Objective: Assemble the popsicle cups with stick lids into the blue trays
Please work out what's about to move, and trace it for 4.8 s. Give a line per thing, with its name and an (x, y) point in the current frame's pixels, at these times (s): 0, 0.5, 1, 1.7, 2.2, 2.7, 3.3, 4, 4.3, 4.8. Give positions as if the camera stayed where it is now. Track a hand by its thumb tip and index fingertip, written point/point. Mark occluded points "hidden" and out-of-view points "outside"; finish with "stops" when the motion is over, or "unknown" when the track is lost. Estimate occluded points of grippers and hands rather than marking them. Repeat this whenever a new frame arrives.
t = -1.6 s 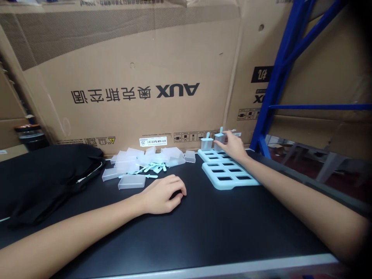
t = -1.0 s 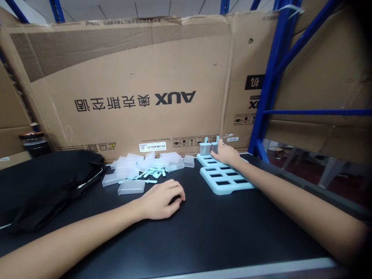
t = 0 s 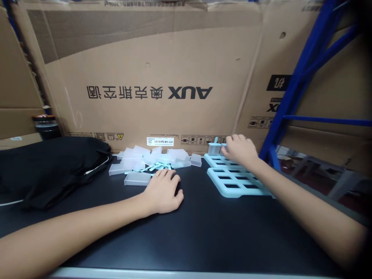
translucent popsicle cup: hidden (184, 166) (195, 172) (210, 172) (201, 174) (194, 182) stops
light blue slotted lid: hidden hidden (182, 182) (193, 191) (193, 192) (194, 194) (195, 194) (193, 193) stops
left hand: (183, 190)/(181, 183) (183, 186)/(178, 178) (183, 188)/(182, 186) (186, 195)/(186, 195) (188, 196)/(185, 188) (190, 197)/(185, 184) (189, 197)/(185, 187) (189, 196)/(188, 187) (188, 196)/(189, 187) (186, 194)/(188, 186)
right hand: (222, 148)/(226, 143) (192, 174)/(186, 166) (203, 177)/(196, 171) (206, 169)/(209, 166) (201, 172)/(197, 165) (194, 188)/(193, 180) (197, 190)/(194, 182) (196, 190)/(194, 179) (194, 189)/(194, 180) (193, 184)/(194, 181)

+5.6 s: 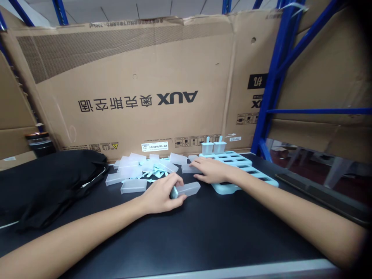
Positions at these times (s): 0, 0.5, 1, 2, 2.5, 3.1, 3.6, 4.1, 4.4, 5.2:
translucent popsicle cup: (188, 189) (190, 192) (191, 192) (187, 202) (185, 192) (182, 190) (200, 150) (222, 148) (229, 148) (227, 147)
light blue slotted lid: (174, 192) (176, 192) (177, 193) (188, 190) (186, 182) (181, 180) (199, 139) (222, 142) (230, 142) (228, 142)
light blue popsicle stick: hidden hidden hidden hidden (184, 164) (179, 171) (200, 132) (224, 137) (232, 138) (229, 137)
left hand: (183, 196)/(181, 187) (184, 198)/(183, 187) (185, 200)/(184, 188) (195, 206)/(194, 199) (196, 203)/(189, 198) (193, 196)/(184, 197) (187, 185)/(182, 181) (187, 200)/(185, 201) stops
right hand: (195, 176)/(192, 170) (194, 179)/(192, 173) (192, 177)/(190, 170) (163, 168)/(164, 169) (189, 161)/(193, 159) (184, 175)/(185, 170) (197, 149)/(202, 143) unknown

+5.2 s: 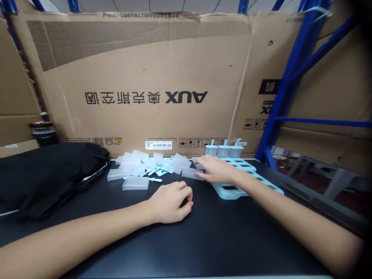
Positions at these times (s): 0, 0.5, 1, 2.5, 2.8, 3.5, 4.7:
translucent popsicle cup: (192, 174) (192, 195) (194, 209) (182, 187) (183, 187) (187, 190) (187, 193)
light blue slotted lid: hidden hidden hidden (190, 181) (190, 181) (190, 181) (275, 119)
left hand: (190, 203)/(187, 203) (193, 205)/(188, 188) (198, 226)/(202, 203) (184, 195)/(185, 185) (184, 195)/(186, 186) (187, 199)/(188, 186) (183, 204)/(189, 185)
right hand: (198, 170)/(199, 166) (192, 188)/(188, 188) (176, 177)/(170, 171) unknown

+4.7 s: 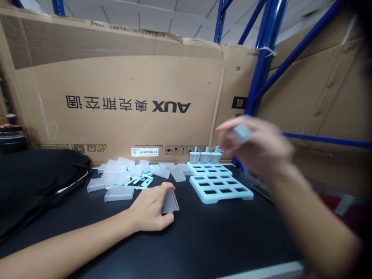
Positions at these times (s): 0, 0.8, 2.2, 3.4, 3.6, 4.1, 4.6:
translucent popsicle cup: (170, 201) (167, 198) (166, 202) (168, 207) (168, 196) (173, 195) (173, 194)
light blue slotted lid: (242, 133) (170, 190) (172, 199) (174, 206) (173, 190) (173, 183) (172, 182)
light blue popsicle stick: hidden hidden hidden (154, 169) (165, 162) (181, 167) (173, 175)
left hand: (168, 212)/(174, 193) (178, 206)/(172, 182) (175, 208)/(175, 195) (178, 214)/(178, 201) (174, 202)/(177, 185) (172, 194)/(173, 179) (174, 197)/(169, 183)
right hand: (227, 138)/(215, 137) (172, 194)/(175, 191) (170, 202)/(177, 199) (161, 173)/(157, 172) (171, 172)/(160, 156) (179, 168)/(181, 160) (176, 181)/(171, 169)

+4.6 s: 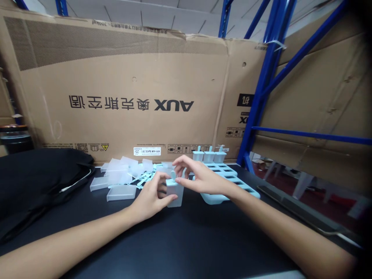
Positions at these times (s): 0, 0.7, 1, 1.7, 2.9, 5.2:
translucent popsicle cup: (174, 195) (174, 195) (172, 194) (177, 184) (220, 160) hidden
light blue slotted lid: (173, 182) (174, 183) (171, 183) (176, 175) (221, 155) hidden
light blue popsicle stick: (174, 175) (175, 176) (173, 176) (179, 167) (224, 151) hidden
left hand: (175, 197)/(170, 183) (175, 197)/(172, 183) (168, 193)/(171, 183) (174, 196)/(168, 179) (170, 201)/(173, 198) (168, 207)/(174, 205)
right hand: (177, 182)/(172, 169) (177, 184)/(179, 180) (170, 192)/(175, 189) (172, 181)/(178, 176) (218, 162)/(223, 154) unknown

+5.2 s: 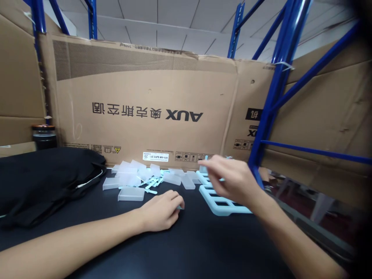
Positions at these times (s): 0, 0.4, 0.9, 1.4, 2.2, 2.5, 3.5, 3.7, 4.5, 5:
translucent popsicle cup: (172, 178) (172, 178) (172, 178) (169, 176) hidden hidden (185, 189) (181, 184) (179, 199) (178, 199)
light blue slotted lid: (179, 207) (180, 203) (180, 206) (180, 207) (184, 208) (184, 209) (174, 196) (169, 185) (179, 189) (180, 190)
left hand: (177, 211)/(183, 210) (177, 208)/(178, 204) (182, 212)/(174, 209) (180, 213)/(175, 209) (181, 213)/(176, 201) (179, 213)/(176, 198) (179, 199)/(174, 188) (177, 189)/(168, 177) (180, 198)/(180, 190) (180, 201)/(180, 193)

